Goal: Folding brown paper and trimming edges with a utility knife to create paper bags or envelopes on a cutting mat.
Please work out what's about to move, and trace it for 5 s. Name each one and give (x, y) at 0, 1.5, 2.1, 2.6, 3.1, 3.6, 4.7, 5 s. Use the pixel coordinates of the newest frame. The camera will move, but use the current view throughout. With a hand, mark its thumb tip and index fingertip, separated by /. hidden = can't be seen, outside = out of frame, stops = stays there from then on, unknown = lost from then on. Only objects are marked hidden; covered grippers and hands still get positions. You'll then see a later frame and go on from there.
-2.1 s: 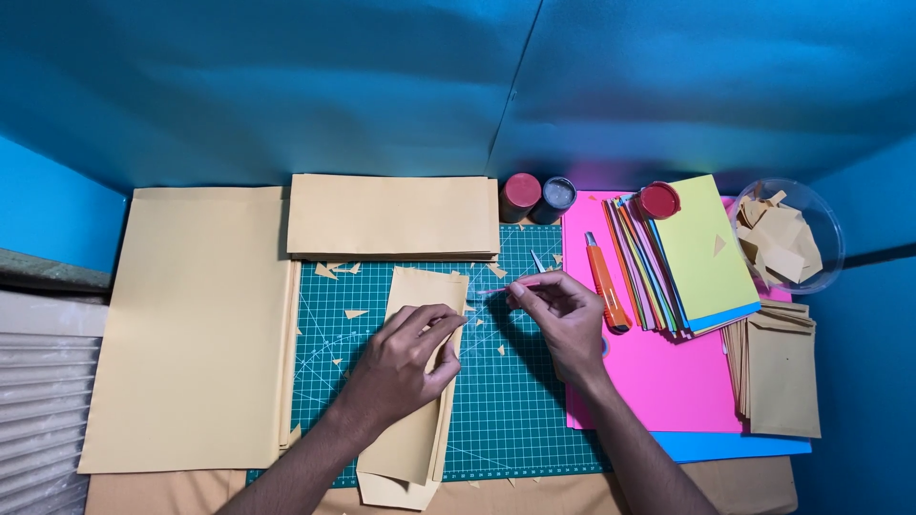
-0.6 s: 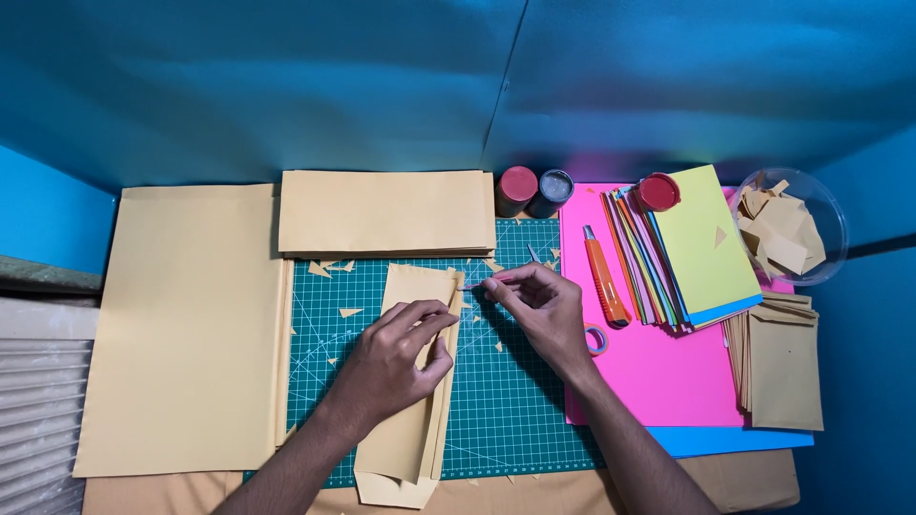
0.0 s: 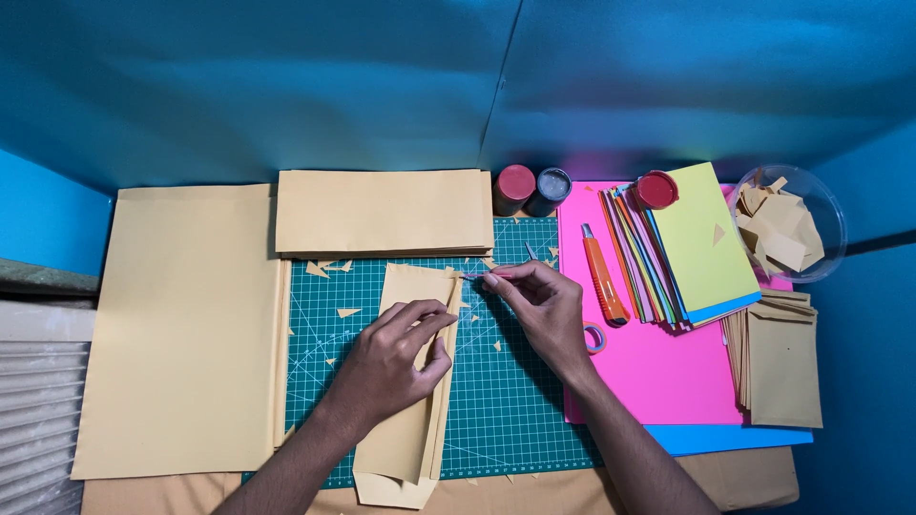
thin pink glue applicator stick: (484, 279) (484, 303) (486, 301) (507, 289) (511, 281) (488, 279) stops
left hand: (433, 339)/(453, 323) (437, 338)/(453, 326) (439, 337)/(453, 325) (449, 319)/(462, 288) (445, 317)/(464, 276) (448, 317)/(449, 275) stops
right hand: (487, 279)/(490, 267) (483, 305)/(486, 297) (484, 304)/(487, 296) (511, 285)/(515, 278) (519, 281)/(523, 270) (491, 280)/(494, 269) (485, 286)/(483, 269) (492, 284)/(494, 267)

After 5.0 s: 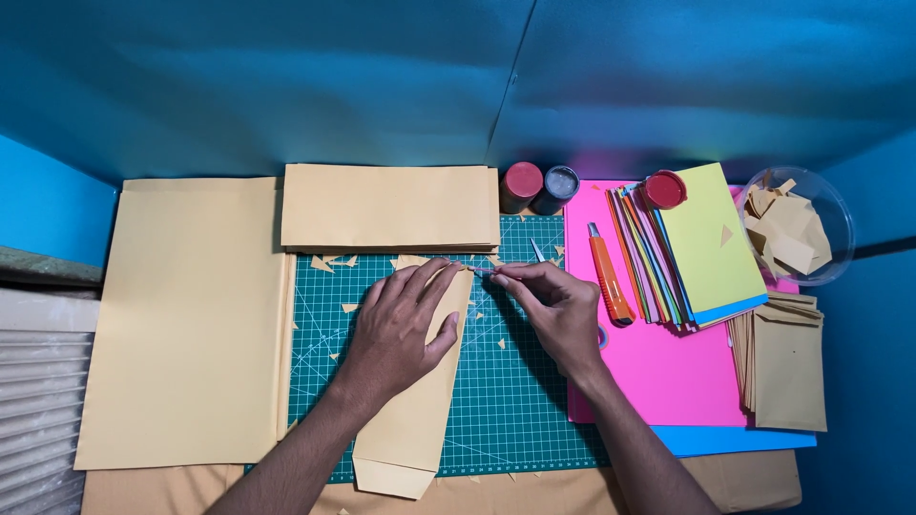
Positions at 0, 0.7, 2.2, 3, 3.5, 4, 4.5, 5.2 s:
thin pink glue applicator stick: (494, 272) (515, 269) (536, 257) (554, 250) (592, 181) (594, 183) (514, 287) (493, 301)
left hand: (452, 315)/(459, 269) (456, 319)/(467, 277) (457, 294)/(456, 270) (452, 332)/(468, 303) (475, 362)/(475, 308) (473, 356)/(457, 311) (449, 348)/(442, 348) (445, 341)/(437, 348)
right hand: (499, 281)/(500, 264) (518, 279)/(523, 261) (541, 267)/(549, 251) (562, 262)/(566, 249) (584, 180)/(587, 174) (611, 184)/(615, 180) (524, 282)/(525, 272) (499, 302)/(497, 289)

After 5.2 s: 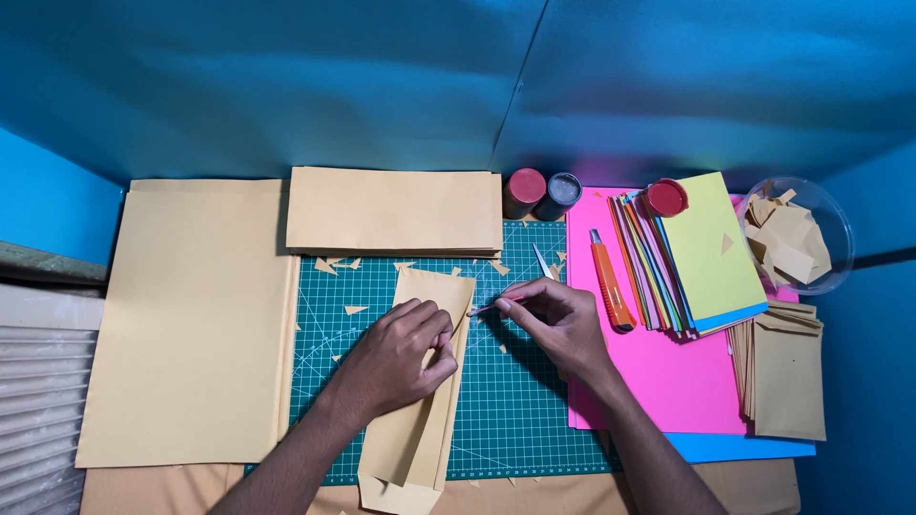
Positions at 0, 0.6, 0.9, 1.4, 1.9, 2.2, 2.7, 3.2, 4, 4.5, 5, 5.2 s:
thin pink glue applicator stick: (495, 305) (492, 309) (495, 301) (489, 316) (488, 314) (491, 312) (490, 320) (490, 329) (487, 331) (494, 317) (497, 304) (497, 317)
right hand: (501, 306)/(500, 293) (497, 310)/(494, 300) (498, 305)/(497, 293) (493, 314)/(489, 303) (494, 311)/(490, 300) (497, 311)/(493, 300) (501, 325)/(492, 317) (495, 334)/(489, 328) (494, 333)/(487, 330) (495, 321)/(487, 315) (499, 307)/(493, 303) (506, 315)/(499, 314)

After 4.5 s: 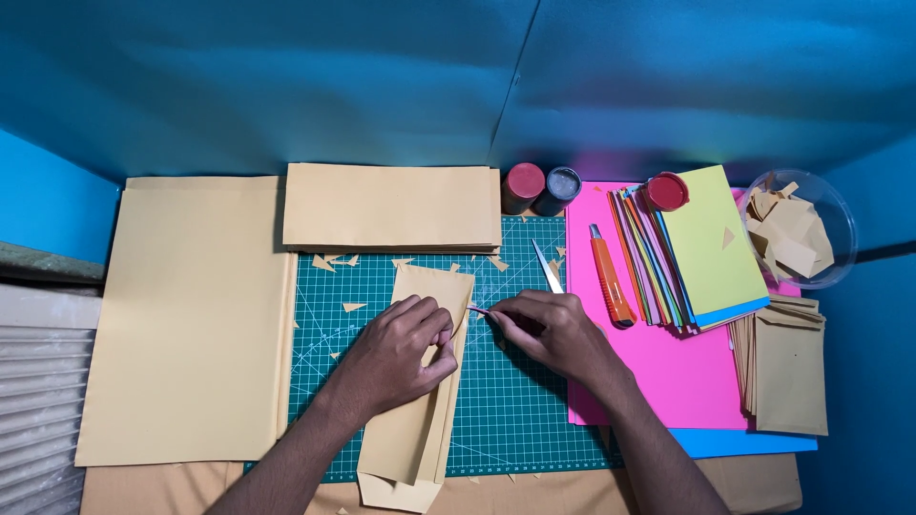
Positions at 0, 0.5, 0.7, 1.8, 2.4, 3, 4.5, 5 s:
thin pink glue applicator stick: (492, 313) (495, 301) (495, 314) (518, 292) (516, 288) (511, 284) (509, 288) (535, 267)
left hand: (447, 344)/(441, 347) (448, 343)/(440, 348) (455, 343)/(442, 346) (461, 336)/(470, 317) (467, 345)/(464, 288) (463, 347)/(456, 281) (464, 323)/(452, 285) (450, 311)/(423, 331)
right hand: (494, 317)/(486, 312) (498, 303)/(492, 300) (505, 312)/(498, 310) (527, 294)/(523, 291) (524, 295)/(518, 288) (516, 289)/(511, 280) (514, 294)/(510, 286) (539, 275)/(533, 266)

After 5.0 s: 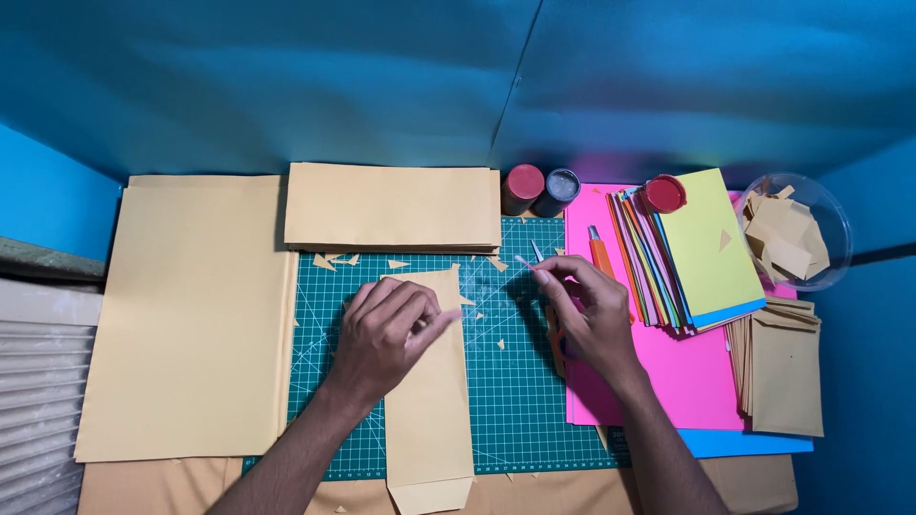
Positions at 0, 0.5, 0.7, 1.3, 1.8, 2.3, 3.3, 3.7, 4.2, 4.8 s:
thin pink glue applicator stick: (535, 267) (588, 186) (585, 185) (583, 211) (487, 322) (476, 323) (473, 328) (472, 340) (472, 340) (472, 333)
left hand: (451, 309)/(424, 330) (458, 361)/(437, 333) (452, 358)/(436, 352) (445, 353)/(432, 351) (433, 344)/(425, 349) stops
right hand: (540, 275)/(533, 266) (601, 192)/(590, 184) (596, 188)/(588, 182) (597, 221)/(594, 206) (492, 324)/(487, 318) (479, 327)/(473, 321) (476, 327)/(470, 323) (475, 337)/(469, 335) (475, 338)/(470, 336) (478, 331)/(472, 329)

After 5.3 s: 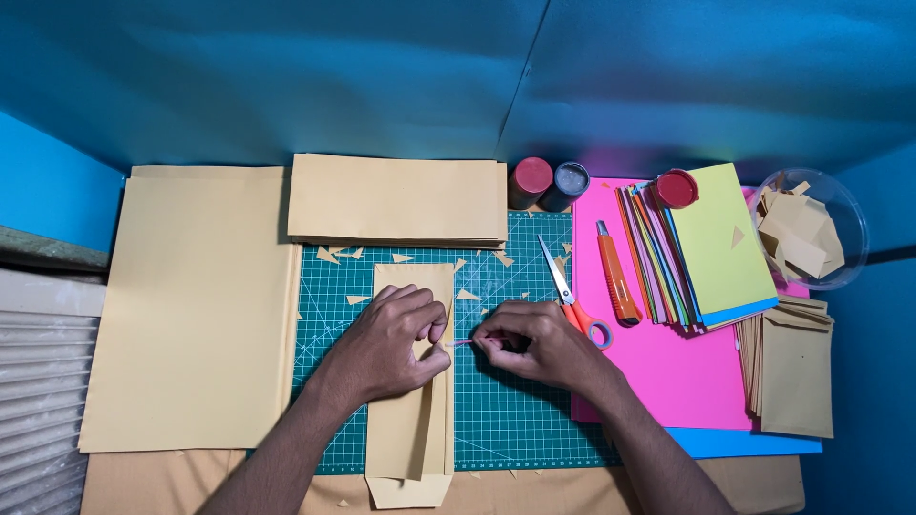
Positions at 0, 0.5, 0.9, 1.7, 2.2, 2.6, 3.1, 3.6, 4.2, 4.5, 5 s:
thin pink glue applicator stick: (475, 340) (514, 318) (515, 317) (599, 212) (587, 172) (578, 225) (470, 342) stops
left hand: (437, 344)/(427, 346) (444, 308)/(443, 308) (454, 331)/(446, 308) (456, 335)/(437, 348) (456, 383)/(421, 368) (437, 366)/(423, 373) (427, 357)/(412, 368) stops
right hand: (479, 340)/(474, 339) (516, 319)/(512, 320) (517, 315)/(512, 314) (606, 214)/(602, 212) (581, 175)/(589, 168) (587, 225)/(587, 225) (473, 341)/(469, 337) stops

